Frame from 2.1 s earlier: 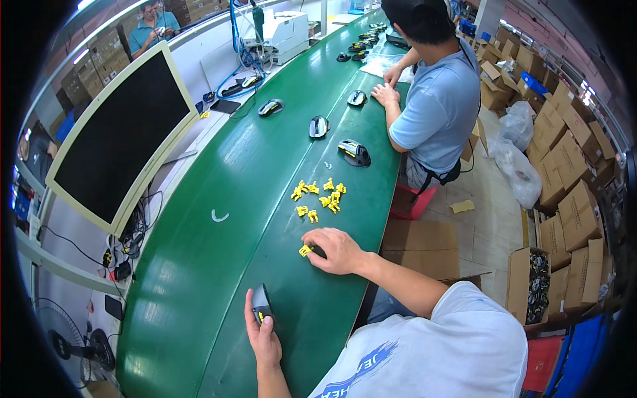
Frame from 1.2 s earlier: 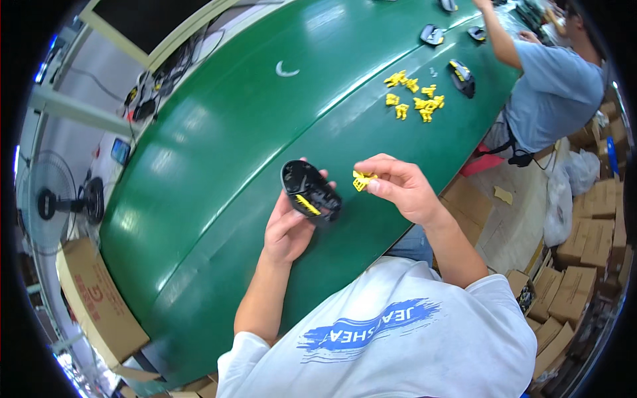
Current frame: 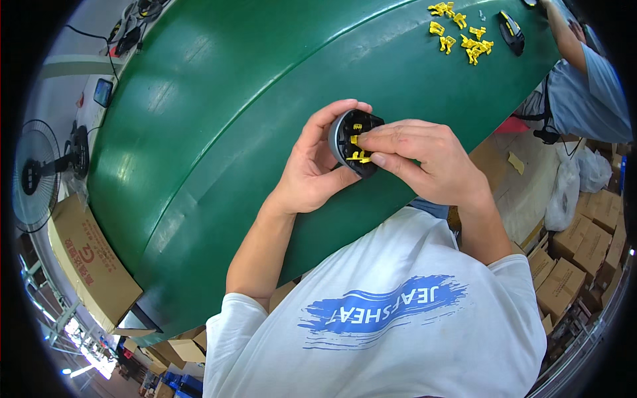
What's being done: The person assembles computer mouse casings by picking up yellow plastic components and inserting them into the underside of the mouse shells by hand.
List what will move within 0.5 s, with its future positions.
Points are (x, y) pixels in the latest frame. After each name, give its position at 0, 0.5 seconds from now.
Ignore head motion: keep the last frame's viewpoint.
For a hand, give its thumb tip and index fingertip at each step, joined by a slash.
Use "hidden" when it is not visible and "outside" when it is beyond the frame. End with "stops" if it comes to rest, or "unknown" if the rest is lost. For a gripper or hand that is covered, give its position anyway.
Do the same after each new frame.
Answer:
black and grey mouse shell: (355, 143) (340, 156)
left hand: (367, 179)/(352, 99) (355, 195)/(336, 107)
right hand: (379, 157)/(370, 144) (368, 182)/(365, 145)

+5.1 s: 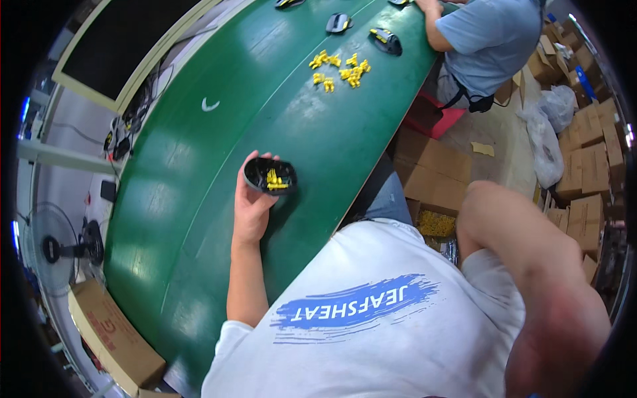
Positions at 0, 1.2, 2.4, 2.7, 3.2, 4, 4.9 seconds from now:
black and grey mouse shell: (270, 176) (262, 184) (264, 183) (263, 183) (263, 183) (263, 182) (255, 186)
yellow plastic component: (272, 177) (265, 182) (267, 181) (266, 181) (265, 181) (265, 182) (257, 185)

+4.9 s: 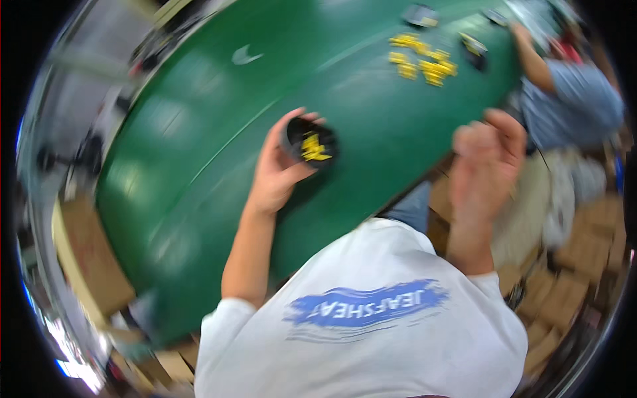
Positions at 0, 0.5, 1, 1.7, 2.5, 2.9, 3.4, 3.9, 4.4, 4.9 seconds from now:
black and grey mouse shell: (310, 143) (232, 291) (226, 334) hidden hidden hidden hidden hidden hidden hidden
yellow plastic component: (312, 143) (234, 293) hidden hidden hidden hidden hidden hidden hidden hidden
black and grey mouse shell: (421, 16) (421, 16) (421, 16) (421, 16) (439, 21) (365, 25) (334, 116) (356, 137) (365, 145) (373, 152)
yellow plastic component: hidden hidden hidden hidden (448, 83) (439, 85) (402, 112) (372, 139) (375, 135) (373, 147)
left hand: (316, 171)/(301, 110) (222, 304)/(220, 275) (221, 328)/(225, 329) (195, 321)/(190, 320) (437, 30)/(422, 2) (365, 33)/(358, 16) (338, 145)/(331, 90) (365, 167)/(354, 103) (372, 175)/(364, 109) (372, 180)/(373, 120)
right hand: (481, 132)/(489, 107) (394, 79)/(406, 104) (331, 123)/(344, 121) (346, 142)/(369, 147) (444, 87)/(454, 81) (442, 88)/(443, 81) (405, 127)/(409, 116) (380, 147)/(384, 138) (386, 149)/(387, 142) (385, 158)/(380, 149)

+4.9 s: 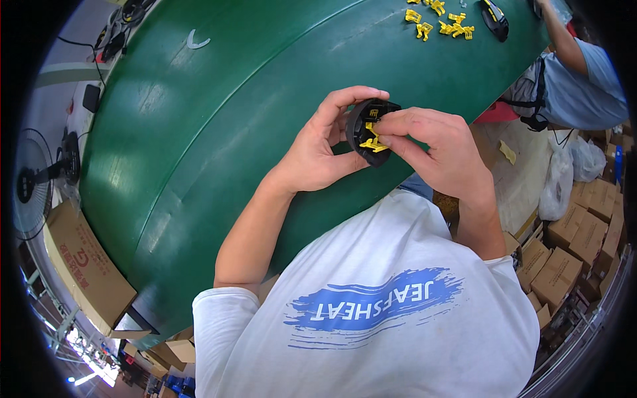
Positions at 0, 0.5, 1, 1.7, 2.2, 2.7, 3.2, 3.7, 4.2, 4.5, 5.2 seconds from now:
black and grey mouse shell: (372, 131) (362, 136) (326, 112) (230, 336) hidden hidden hidden hidden hidden hidden hidden
yellow plastic component: (372, 126) (370, 127) (328, 116) hidden hidden hidden hidden hidden hidden hidden hidden
black and grey mouse shell: outside outside outside outside outside outside outside (280, 49) (302, 150) (319, 169) (317, 187)
yellow plastic component: (424, 31) (424, 31) (424, 31) (418, 35) (414, 37) (410, 39) (407, 48) (404, 59) (320, 148) (331, 156) (330, 175)
left hand: (372, 164)/(371, 90) (375, 172)/(363, 87) (331, 158)/(313, 69) (224, 334)/(224, 332) (220, 325)/(220, 333) outside outside (280, 88)/(292, 48) (327, 198)/(316, 103) (347, 202)/(323, 114) (337, 211)/(317, 121)
right hand: (388, 139)/(382, 129) (388, 145)/(384, 128) (406, 122)/(398, 101) (418, 22)/(423, 10) (421, 44)/(416, 29) (415, 47)/(415, 39) (412, 38)/(412, 35) (410, 70)/(409, 56) (343, 169)/(340, 158) (354, 178)/(346, 170) (352, 188)/(336, 170)

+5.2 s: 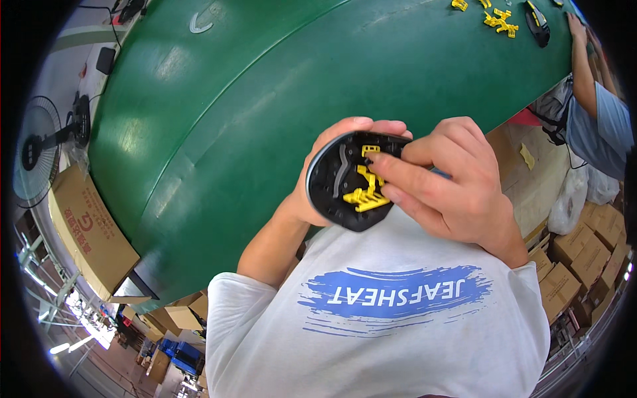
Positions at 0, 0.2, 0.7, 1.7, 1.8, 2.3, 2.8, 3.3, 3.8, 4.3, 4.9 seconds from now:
black and grey mouse shell: (355, 180) (358, 181) (355, 169) (288, 114) (176, 190) (227, 312) hidden hidden hidden hidden hidden
yellow plastic component: (369, 167) (369, 166) (371, 158) (293, 115) (180, 188) hidden hidden hidden hidden hidden hidden
black and grey mouse shell: outside outside outside outside outside outside outside outside outside (321, 74) (339, 81)
yellow plastic component: (459, 5) (459, 5) (459, 5) (459, 5) (459, 5) outside (443, 20) (444, 13) (434, 15) (433, 35) (429, 66)
left hand: (371, 207)/(358, 102) (373, 207)/(356, 105) (368, 194)/(360, 103) (318, 159)/(280, 78) (188, 208)/(166, 179) (228, 303)/(224, 313) (182, 296)/(176, 308) outside outside (290, 89)/(308, 55) (320, 101)/(336, 63)
right hand: (390, 183)/(378, 163) (393, 186)/(379, 164) (401, 182)/(386, 164) (477, 76)/(460, 55) (472, 40)/(465, 26) (453, 2)/outside (441, 25)/(443, 14) (455, 18)/(456, 11) (444, 18)/(444, 13) (438, 41)/(434, 32) (432, 75)/(431, 64)

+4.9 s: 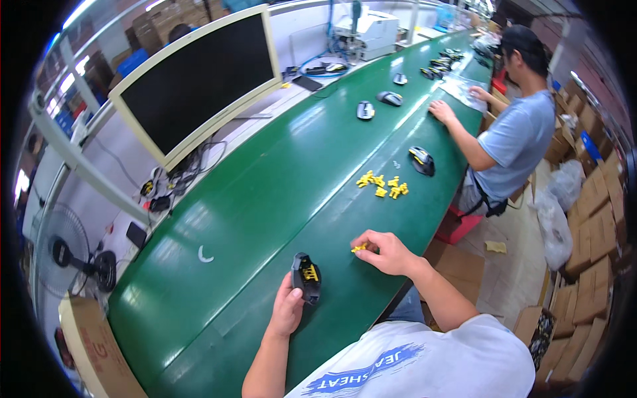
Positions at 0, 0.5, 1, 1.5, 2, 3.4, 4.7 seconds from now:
black and grey mouse shell: (307, 278) (306, 280) (302, 278) (289, 269) (302, 278) (323, 305) (333, 309)
yellow plastic component: (357, 249) (333, 284) (308, 298) (331, 326) (323, 302) (301, 294) (308, 306)
left hand: (298, 291)/(304, 267) (298, 291)/(304, 269) (292, 291)/(299, 263) (277, 278)/(286, 258) (293, 291)/(298, 265) (299, 288)/(333, 289) (315, 287)/(347, 299)
right hand: (359, 254)/(358, 247) (341, 288)/(326, 279) (344, 283)/(332, 278) (350, 331)/(340, 321) (342, 303)/(333, 298) (337, 302)/(332, 300) (348, 304)/(339, 303)

